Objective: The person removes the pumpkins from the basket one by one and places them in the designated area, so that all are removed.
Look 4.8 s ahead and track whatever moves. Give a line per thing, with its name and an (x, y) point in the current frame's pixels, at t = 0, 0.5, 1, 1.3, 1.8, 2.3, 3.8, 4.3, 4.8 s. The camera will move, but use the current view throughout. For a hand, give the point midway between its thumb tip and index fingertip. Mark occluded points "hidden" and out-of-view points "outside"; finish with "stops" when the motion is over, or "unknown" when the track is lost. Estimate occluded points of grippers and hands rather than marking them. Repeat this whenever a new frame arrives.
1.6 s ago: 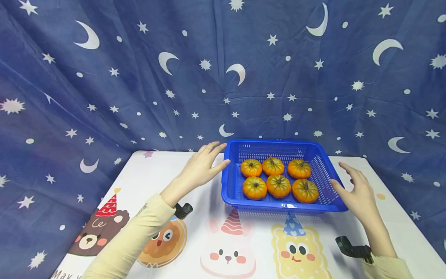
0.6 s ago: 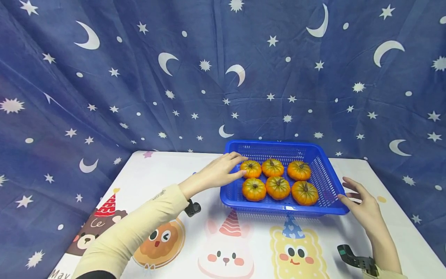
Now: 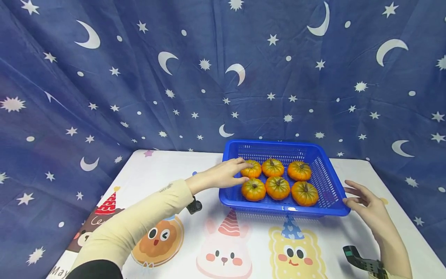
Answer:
small orange pumpkin: (254, 190) (254, 190) (254, 190) (254, 190) (255, 190) (254, 190) (253, 176) (246, 169) (228, 161)
left hand: (250, 173) (253, 180) (254, 186) (255, 189) (255, 191) (255, 191) (254, 177) (245, 169) (228, 161)

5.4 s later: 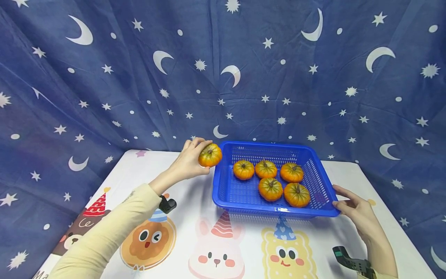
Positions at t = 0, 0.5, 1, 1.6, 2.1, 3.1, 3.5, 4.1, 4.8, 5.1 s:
small orange pumpkin: (210, 155) (205, 156) (203, 158) (203, 163) (202, 166) stops
left hand: (210, 156) (206, 155) (204, 158) (203, 163) (202, 166) (199, 164) (197, 160) (204, 152) (225, 145) (238, 146)

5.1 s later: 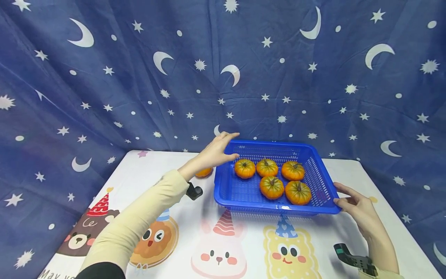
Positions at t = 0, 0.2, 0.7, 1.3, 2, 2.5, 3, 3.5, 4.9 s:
left hand: (238, 145) (246, 146) (265, 154) (281, 162) (278, 173) (276, 181) (275, 185) (274, 188) (271, 184)

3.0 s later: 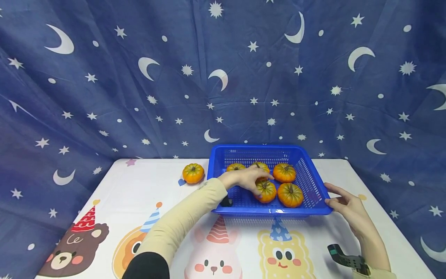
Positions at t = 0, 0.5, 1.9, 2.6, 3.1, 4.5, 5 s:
small orange pumpkin: (265, 191) (265, 192) (263, 188) (258, 174) (245, 164) (194, 156) (183, 160)
left hand: (266, 187) (266, 191) (263, 187) (259, 174) (247, 164) (196, 154) (183, 158)

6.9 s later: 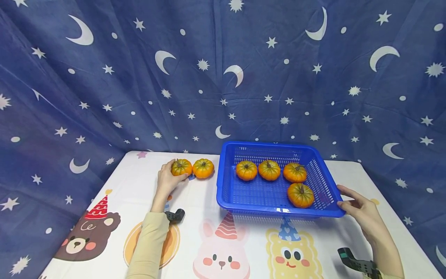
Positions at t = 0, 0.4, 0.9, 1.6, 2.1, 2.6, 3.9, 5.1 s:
left hand: (180, 167) (179, 167) (175, 166) (175, 155) (192, 148) (209, 140) (279, 139) (312, 175)

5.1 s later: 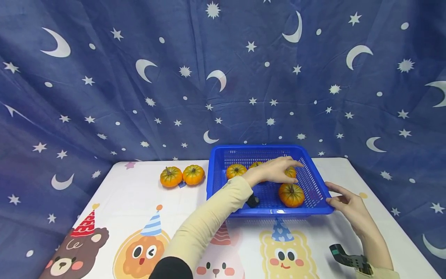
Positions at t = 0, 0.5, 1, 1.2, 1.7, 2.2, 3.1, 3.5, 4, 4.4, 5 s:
small orange pumpkin: (291, 195) (291, 195) (291, 195) (291, 195) (292, 196) (291, 196) (289, 186) (284, 179) (276, 174) (270, 172) (249, 168)
left hand: (300, 174) (298, 182) (295, 188) (295, 190) (292, 194) (290, 193) (289, 184) (284, 179) (276, 173) (270, 171) (250, 166)

